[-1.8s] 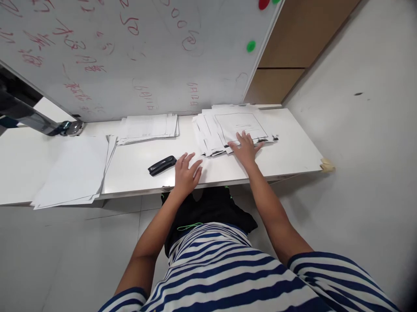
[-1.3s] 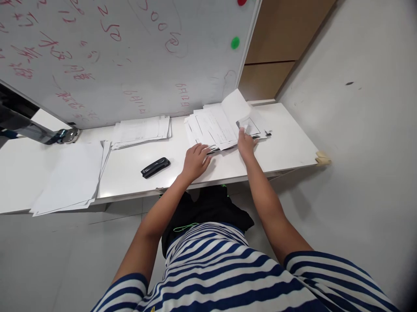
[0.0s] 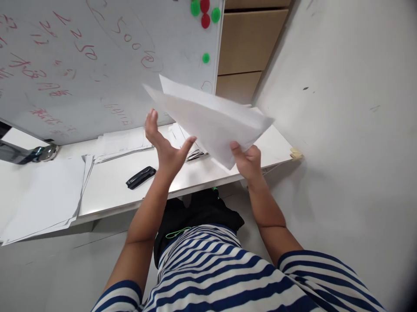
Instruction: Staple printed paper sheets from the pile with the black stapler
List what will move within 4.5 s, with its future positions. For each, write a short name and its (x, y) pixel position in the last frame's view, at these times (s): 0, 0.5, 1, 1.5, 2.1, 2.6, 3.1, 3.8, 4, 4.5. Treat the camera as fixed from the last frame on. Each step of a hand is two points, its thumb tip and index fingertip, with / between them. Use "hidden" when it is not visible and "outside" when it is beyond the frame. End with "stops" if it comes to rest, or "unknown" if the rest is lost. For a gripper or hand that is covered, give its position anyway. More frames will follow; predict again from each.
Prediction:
set of printed paper sheets: (212, 120) (185, 135) (181, 142) (174, 145) (179, 171) (172, 150) (204, 160) (194, 182) (190, 185) (187, 188)
left hand: (195, 139)/(168, 114) (166, 149)/(153, 151) (162, 158)/(154, 155) (164, 166)/(159, 159) (165, 169)/(167, 165) (172, 171)/(172, 169) (160, 178)/(151, 167) (149, 180)/(148, 174) (150, 181)/(149, 174) (152, 180)/(151, 174)
right hand: (232, 143)/(225, 140) (206, 144)/(209, 133) (200, 147)/(211, 127) (199, 155)/(201, 148) (199, 160)/(199, 152) (205, 178)/(209, 167) (224, 172)/(224, 170) (219, 178)/(218, 176) (214, 180)/(213, 177) (212, 183)/(210, 180)

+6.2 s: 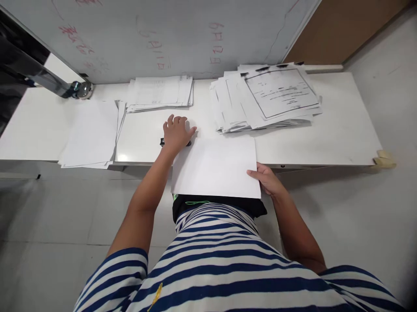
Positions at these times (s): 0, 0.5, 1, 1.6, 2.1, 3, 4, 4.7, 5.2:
set of printed paper sheets: (216, 166) (221, 172) (255, 137) (238, 150) (207, 168) hidden (84, 138) stops
left hand: (194, 127)/(187, 120) (170, 134)/(174, 137) (175, 141)/(173, 134) (169, 139)/(166, 133) (157, 174)/(161, 163) unknown
right hand: (246, 170)/(242, 164) (257, 169)/(253, 164) (295, 155)/(293, 156) (270, 160)/(270, 159) (249, 156)/(248, 152) (248, 143)/(250, 134) (257, 118)/(267, 103) (257, 117)/(259, 108) (261, 112)/(257, 109)

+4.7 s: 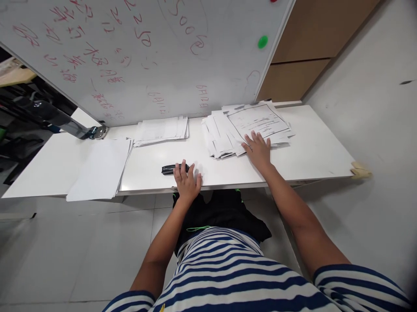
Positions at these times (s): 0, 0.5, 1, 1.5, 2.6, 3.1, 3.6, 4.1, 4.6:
set of printed paper sheets: (258, 123) (257, 123) (207, 133) (212, 157) (219, 154) (221, 170) (218, 168) (236, 178) (230, 183)
left hand: (199, 175)/(194, 165) (199, 175)/(194, 165) (171, 180)/(168, 167) (173, 176)/(170, 179) (185, 177)/(182, 173) (180, 179)/(183, 174) (183, 183)/(183, 175) (189, 193)/(185, 175) (181, 167)/(177, 163)
right hand: (244, 143)/(245, 136) (246, 139)/(243, 137) (254, 163)/(232, 168) (262, 157)/(244, 154) (237, 163)/(241, 159) (243, 164)/(248, 164) (245, 175)/(245, 171) (261, 186)/(261, 185) (255, 190)/(254, 188)

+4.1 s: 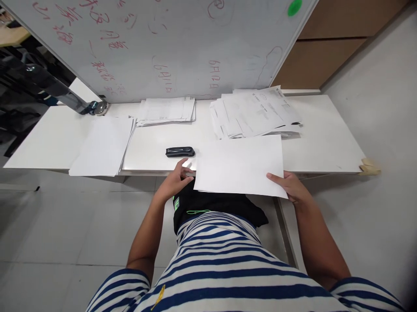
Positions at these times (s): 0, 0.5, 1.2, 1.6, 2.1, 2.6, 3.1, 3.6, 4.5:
set of printed paper sheets: (240, 166) (233, 170) (233, 171) (221, 165) (218, 169) (217, 170) (217, 171) (217, 172) (222, 170)
left hand: (192, 176)/(188, 158) (184, 150)/(181, 145) (181, 150)/(178, 145) (183, 152)/(180, 146) (184, 137)/(183, 136) (196, 137)/(188, 131) (197, 139)/(191, 132) (199, 139)/(194, 133) (176, 145)/(173, 137)
right hand: (264, 174)/(265, 173) (258, 177)/(257, 176) (258, 178)/(258, 177) (246, 174)/(245, 171) (243, 173)/(241, 175) (243, 173)/(241, 177) (242, 171)/(241, 177) (243, 171)/(243, 178) (249, 172)/(247, 176)

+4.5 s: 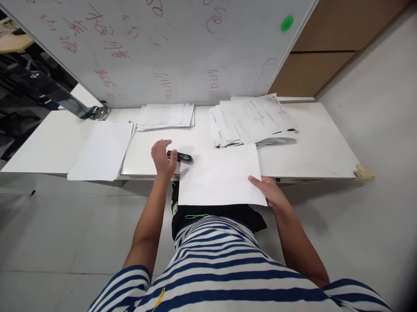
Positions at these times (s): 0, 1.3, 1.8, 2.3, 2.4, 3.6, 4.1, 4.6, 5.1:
set of printed paper sheets: (222, 176) (101, 130) (94, 151) (99, 154) (97, 157) stops
left hand: (177, 151)/(174, 143) (117, 165)/(116, 163) (75, 153)/(69, 161) (91, 157)/(72, 155) (97, 153)/(76, 148) (172, 150)/(169, 145) stops
right hand: (248, 178)/(247, 182) (197, 185)/(194, 174) (242, 167)/(241, 162) (241, 167)/(239, 163) (241, 166)/(240, 160) (247, 146)/(246, 142) (243, 149)/(244, 138) (246, 147)/(243, 139) (242, 146)/(241, 146)

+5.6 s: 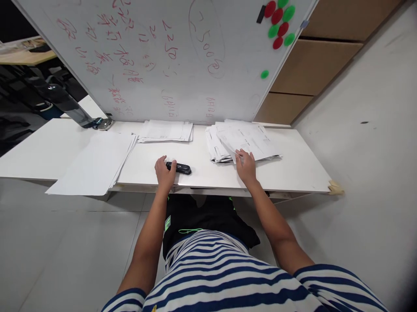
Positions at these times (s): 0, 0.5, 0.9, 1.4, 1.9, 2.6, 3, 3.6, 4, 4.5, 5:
set of printed paper sheets: (248, 140) (220, 158) (222, 153) (229, 153) (213, 155) (222, 149) (219, 143) (237, 167) (229, 189) (209, 192) (210, 192)
left hand: (174, 161)/(167, 156) (181, 166)/(178, 158) (189, 161)/(188, 164) (203, 166)/(194, 157) (202, 166)/(201, 162) (207, 161)/(204, 159) (206, 163)/(202, 160) (198, 176)/(193, 162) (179, 168)/(176, 162) (181, 171)/(178, 160) (191, 150)/(187, 146)
right hand: (235, 156)/(233, 157) (268, 151)/(269, 149) (251, 152)/(254, 139) (235, 162)/(239, 151) (229, 166)/(230, 160) (236, 166)/(239, 160) (239, 172)/(244, 166) (252, 187)/(252, 186) (256, 197)/(254, 195) (234, 196)/(232, 195) (235, 199)/(232, 196)

